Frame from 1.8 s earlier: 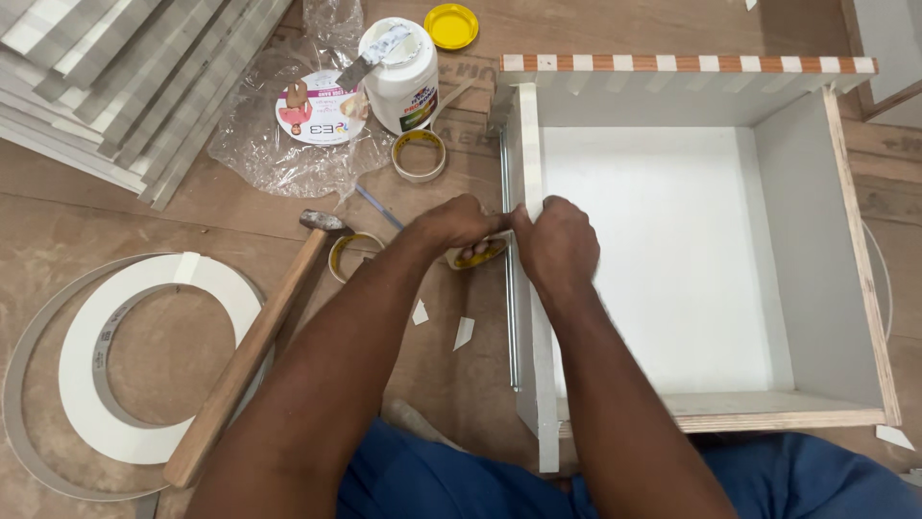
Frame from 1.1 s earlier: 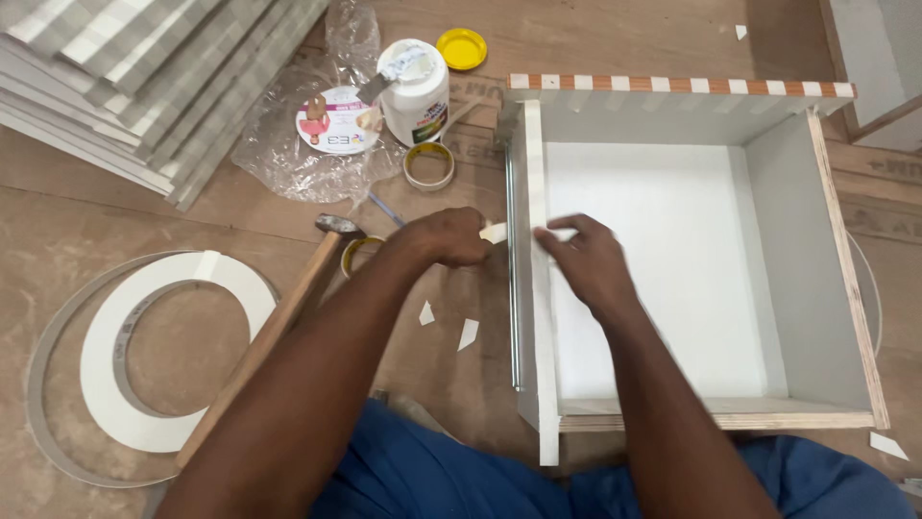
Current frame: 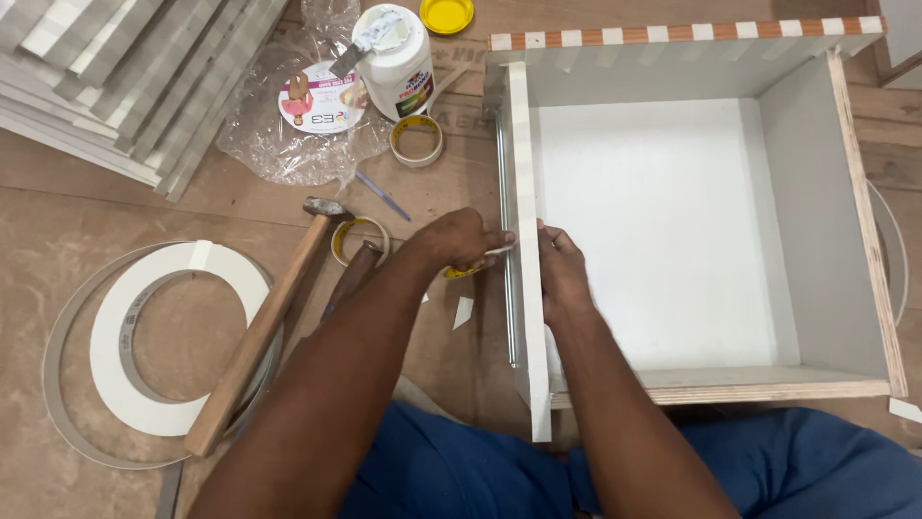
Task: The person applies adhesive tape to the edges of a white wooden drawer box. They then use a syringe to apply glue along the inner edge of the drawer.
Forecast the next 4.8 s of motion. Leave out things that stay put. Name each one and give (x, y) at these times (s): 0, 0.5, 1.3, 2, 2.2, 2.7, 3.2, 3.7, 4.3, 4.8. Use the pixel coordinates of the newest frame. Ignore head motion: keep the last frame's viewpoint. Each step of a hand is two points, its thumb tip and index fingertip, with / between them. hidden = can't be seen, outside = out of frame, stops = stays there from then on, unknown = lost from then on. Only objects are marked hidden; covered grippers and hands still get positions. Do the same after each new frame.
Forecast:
white wooden drawer box: (694, 223) (694, 223) (694, 223) (694, 223) (694, 223) (694, 223) (694, 223) (694, 223) (694, 223) (691, 197)
masking tape roll with yellow core: (470, 262) (471, 269) (478, 282) (492, 320) (478, 294) (484, 279) (468, 306) (470, 303) (470, 267) (471, 250)
crumpled tape scrap: (558, 244) (557, 244) hidden hidden (551, 312) (548, 290) hidden hidden hidden (585, 299)
left hand: (513, 237)/(479, 264) (514, 241)/(484, 267) (503, 253)/(496, 266) (517, 317)/(503, 332) (499, 299)/(489, 314) (495, 276)/(484, 294) (505, 280)/(475, 305) (496, 273)/(480, 298) (478, 267)/(456, 285) (472, 271)/(468, 256)
right hand: (538, 222)/(530, 231) (534, 219)/(549, 251) (506, 236)/(539, 232) (528, 277)/(536, 302) (556, 268)/(554, 288) (557, 260)/(565, 267) (526, 265)/(511, 275) (502, 269)/(527, 278) (525, 314)/(564, 274) (568, 278)/(580, 284)

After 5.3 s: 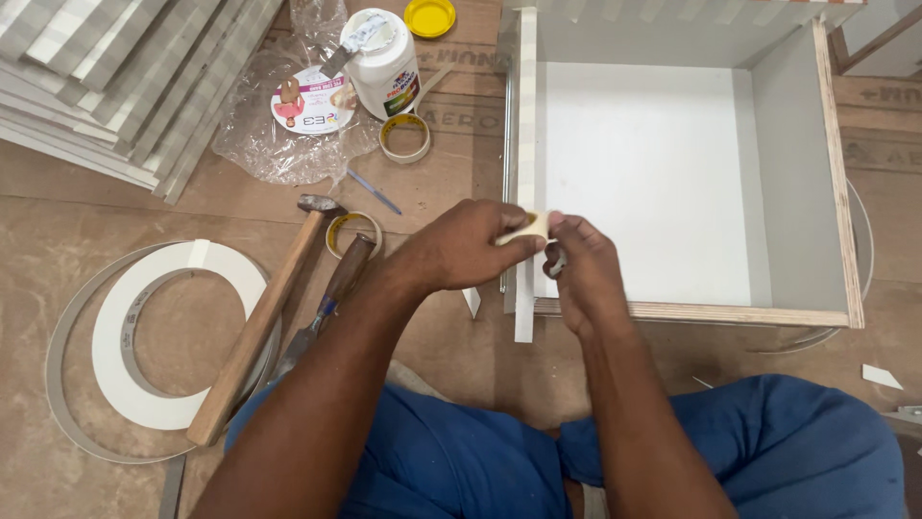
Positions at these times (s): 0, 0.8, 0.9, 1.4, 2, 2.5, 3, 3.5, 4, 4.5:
masking tape roll with yellow core: (519, 231) (490, 227) (487, 228) (469, 254) (471, 257) (471, 249) (489, 262) stops
crumpled tape scrap: (556, 262) (542, 261) (541, 259) hidden hidden hidden (504, 385) stops
left hand: (539, 241)/(524, 245) (497, 228)/(483, 243) (495, 227)/(482, 242) (508, 235)/(483, 258) (503, 228)/(489, 255) (483, 244)/(463, 260) (486, 293)/(488, 285) (513, 262)/(499, 266) (504, 266)/(484, 282) (490, 264)/(475, 278)
right hand: (553, 214)/(548, 229) (558, 227)/(551, 229) (556, 226)/(552, 224) (526, 222)/(510, 234) (505, 223)/(533, 221) (506, 241)/(543, 213) (530, 268)/(530, 252) (560, 251)/(561, 259) (551, 254)/(559, 273) (547, 266)/(561, 286)

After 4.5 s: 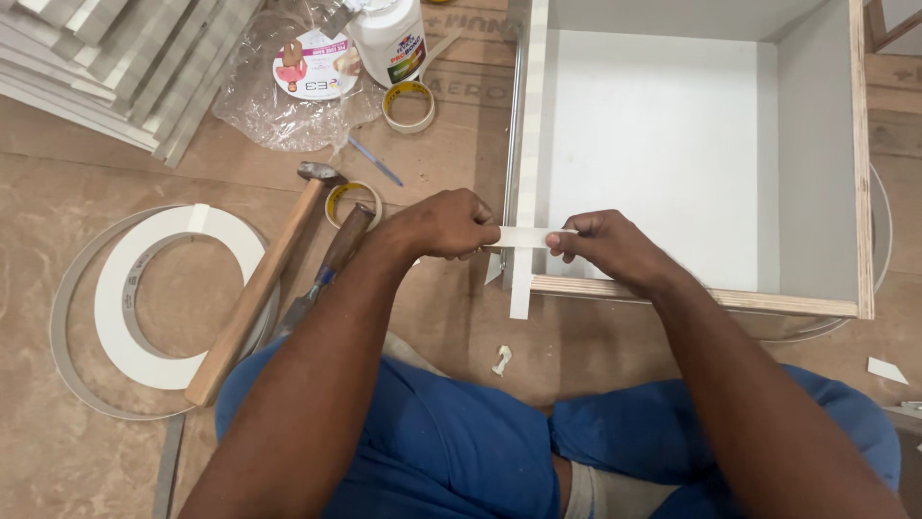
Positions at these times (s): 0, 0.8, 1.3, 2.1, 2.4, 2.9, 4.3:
masking tape roll with yellow core: (487, 236) (473, 264) (473, 267) (454, 298) hidden hidden (433, 229)
left hand: (490, 237)/(474, 252) (510, 249)/(479, 267) (509, 249)/(481, 265) (487, 273)/(482, 280) (470, 234)/(462, 229) (471, 235)/(462, 225) (446, 131)/(426, 146)
right hand: (549, 240)/(563, 263) (528, 243)/(550, 254) (542, 259)/(515, 237) (534, 263)/(498, 247) (538, 261)/(504, 245) (531, 253)/(477, 214) (535, 267)/(547, 251)

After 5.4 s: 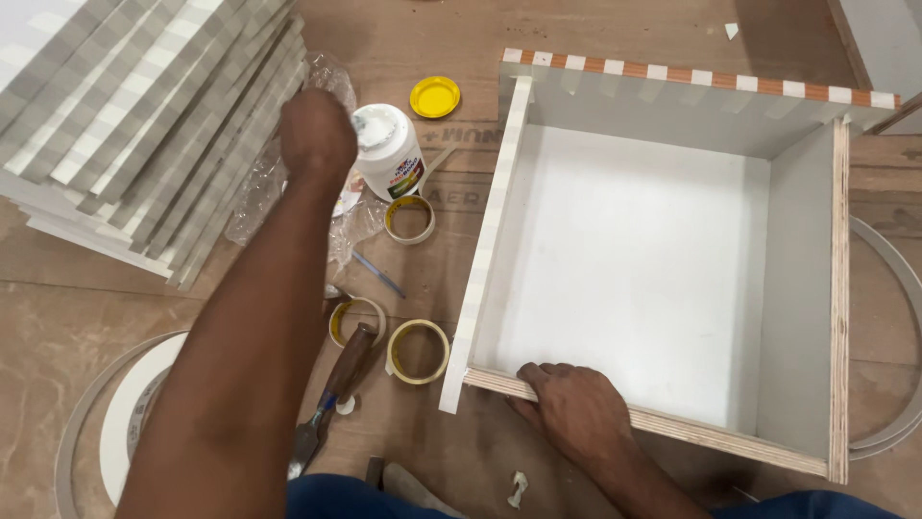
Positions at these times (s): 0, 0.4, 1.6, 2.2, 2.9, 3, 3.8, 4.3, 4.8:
white wooden drawer box: (671, 257) (673, 261) (675, 268) (677, 259) (634, 257) (638, 255) (616, 258) stops
glue-covered metal spreader blade: (360, 127) (351, 150) (349, 156) (618, 156) (761, 140) (770, 136) (802, 132) (805, 141) (801, 182)
left hand: (333, 116)/(337, 117) (323, 159)/(331, 164) (324, 171)/(332, 174) (591, 184)/(591, 179) (744, 145)/(757, 152) (753, 140)/(761, 147) (786, 141)/(791, 137) (793, 153)/(794, 137) (792, 171)/(791, 166)
right hand: (514, 398)/(533, 385) (511, 395)/(533, 384) (512, 397)/(535, 386) (680, 304)/(686, 275) (834, 111)/(846, 126) (844, 112)/(856, 125) (865, 103)/(877, 94) outside/(916, 92) outside

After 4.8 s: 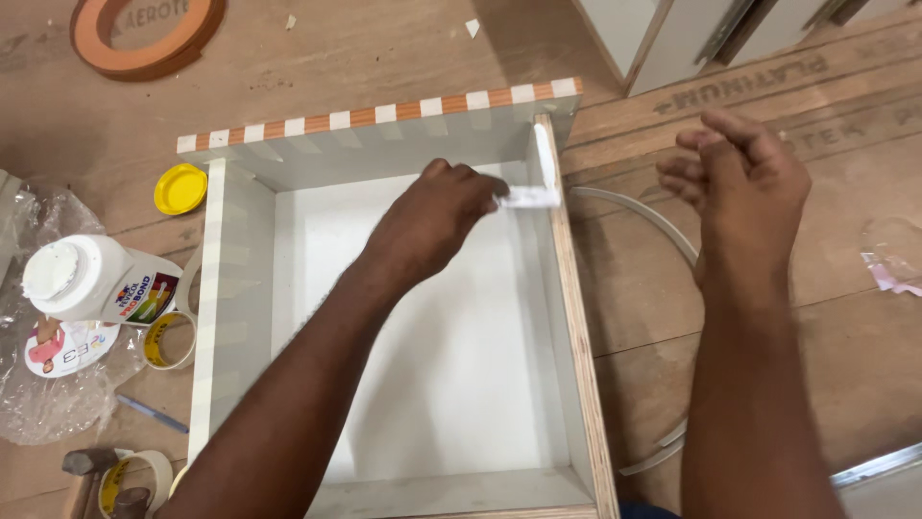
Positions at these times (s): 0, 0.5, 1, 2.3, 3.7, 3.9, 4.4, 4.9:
glue-covered metal spreader blade: (523, 198) (524, 136) (530, 127) (560, 154) (536, 238) (529, 179) (547, 140) (560, 196)
left hand: (490, 199)/(498, 189) (497, 143)/(501, 140) (506, 132)/(510, 129) (526, 158)/(534, 154) (511, 254)/(515, 235) (497, 194)/(504, 181) (520, 150)/(525, 142) (542, 222)/(542, 202)
right hand: (712, 135)/(705, 113) (739, 182)/(726, 164) (713, 170)/(697, 159) (690, 165)/(668, 164) (696, 168)/(675, 164) (701, 165)/(679, 160) (707, 162)/(687, 157) (708, 162)/(687, 157)

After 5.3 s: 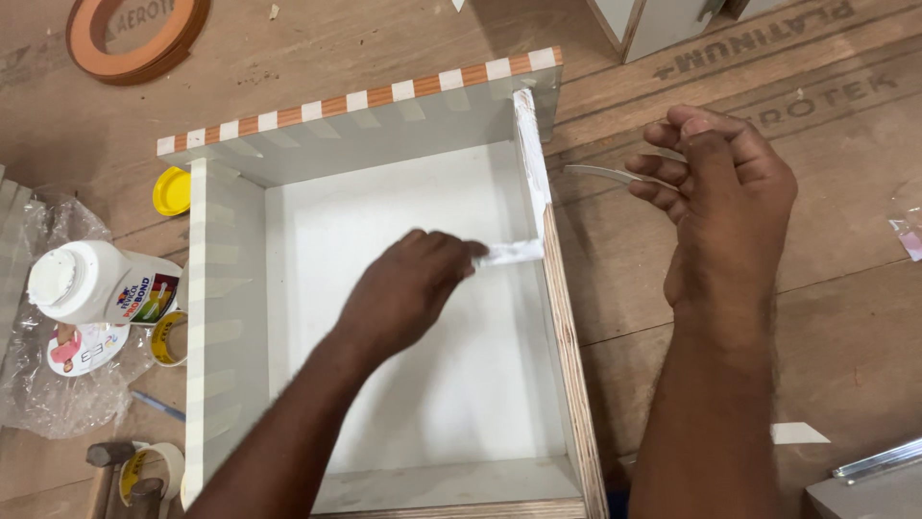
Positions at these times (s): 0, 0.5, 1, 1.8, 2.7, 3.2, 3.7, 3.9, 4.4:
glue-covered metal spreader blade: (507, 254) (558, 235) (520, 220) (531, 288) (529, 274) (563, 321) (529, 320) (551, 349) (531, 424)
left hand: (471, 264)/(480, 249) (522, 252)/(527, 234) (489, 245)/(495, 229) (492, 306)/(498, 287) (494, 296)/(498, 276) (527, 353)/(532, 328) (498, 344)/(502, 323) (511, 375)/(517, 353) (496, 448)/(502, 421)
right hand: (695, 122)/(672, 118) (704, 125)/(680, 120) (675, 163)/(608, 177) (706, 159)/(626, 172) (709, 200)/(631, 210) (749, 235)/(654, 233) (744, 221)/(650, 219) (749, 220)/(651, 216) (678, 230)/(604, 241)

